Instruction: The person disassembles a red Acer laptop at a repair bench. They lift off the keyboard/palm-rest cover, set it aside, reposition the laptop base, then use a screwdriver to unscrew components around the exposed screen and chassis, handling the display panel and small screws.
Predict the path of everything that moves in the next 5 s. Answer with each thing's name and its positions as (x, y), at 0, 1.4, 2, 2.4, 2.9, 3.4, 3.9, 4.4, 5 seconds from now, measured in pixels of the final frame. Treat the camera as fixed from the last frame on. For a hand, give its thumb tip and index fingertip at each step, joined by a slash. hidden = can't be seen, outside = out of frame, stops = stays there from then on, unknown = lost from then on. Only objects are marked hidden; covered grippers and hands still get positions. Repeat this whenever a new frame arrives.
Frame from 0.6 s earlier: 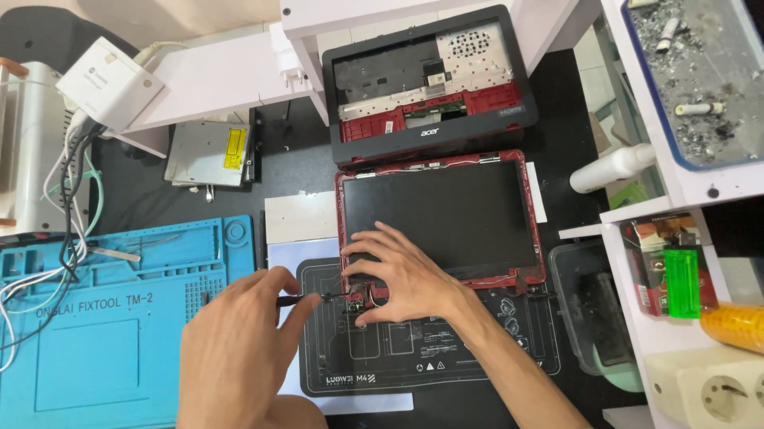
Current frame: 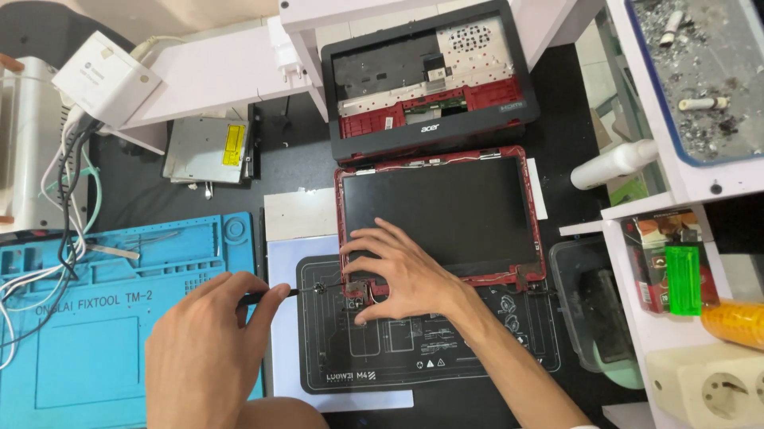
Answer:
black precision screwdriver: (272, 294) (297, 269) (310, 262) (298, 257) (252, 254) (248, 259) (197, 261) (154, 262) (181, 252)
small metal laptop hinge: (355, 302) (363, 265) (359, 265) (358, 260) (357, 259) (354, 262) (324, 221) (276, 160) (264, 154)
left hand: (288, 288)/(259, 300) (303, 271)/(284, 272) (325, 260)/(304, 266) (312, 257)/(291, 266) (253, 257)/(231, 262) (249, 260)/(228, 262) (190, 266)/(172, 267) (139, 271)/(120, 272) (171, 248)/(161, 250)
right hand: (363, 328)/(347, 276) (379, 258)/(375, 255) (372, 254)/(358, 249) (369, 252)/(350, 231) (368, 282)/(353, 236) (365, 284)/(356, 248) (333, 253)/(332, 214) (279, 183)/(283, 146) (313, 182)/(308, 171)

